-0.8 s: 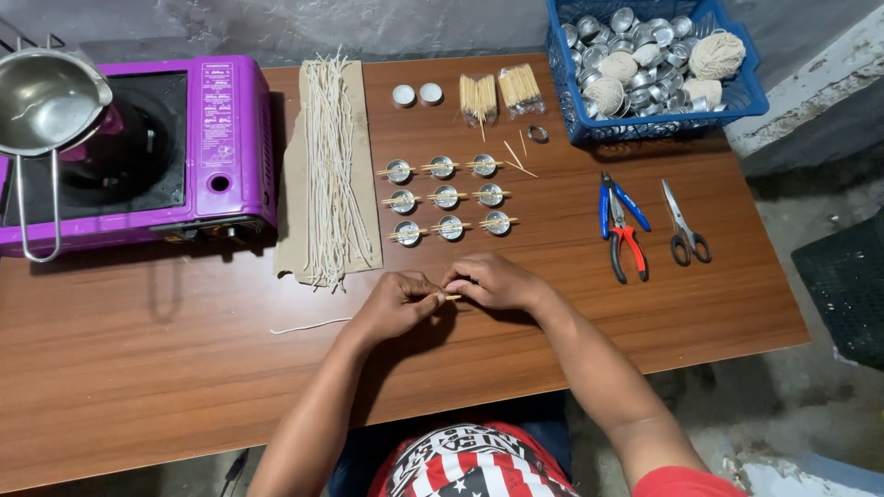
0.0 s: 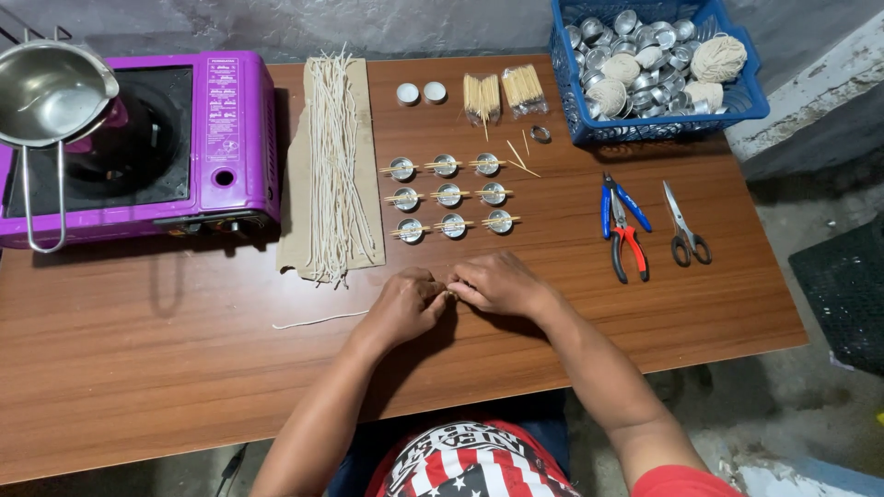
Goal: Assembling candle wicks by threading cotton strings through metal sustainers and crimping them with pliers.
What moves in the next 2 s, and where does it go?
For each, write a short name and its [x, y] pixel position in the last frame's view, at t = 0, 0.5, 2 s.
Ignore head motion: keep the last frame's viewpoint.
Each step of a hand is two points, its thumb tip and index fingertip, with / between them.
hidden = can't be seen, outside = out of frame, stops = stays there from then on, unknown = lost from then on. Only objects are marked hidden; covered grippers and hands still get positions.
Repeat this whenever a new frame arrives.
wooden toothpick wick holder: [450, 291] [446, 281] [444, 274]
left hand: [448, 297]/[448, 292] [443, 285]/[445, 283] [437, 282]/[445, 275]

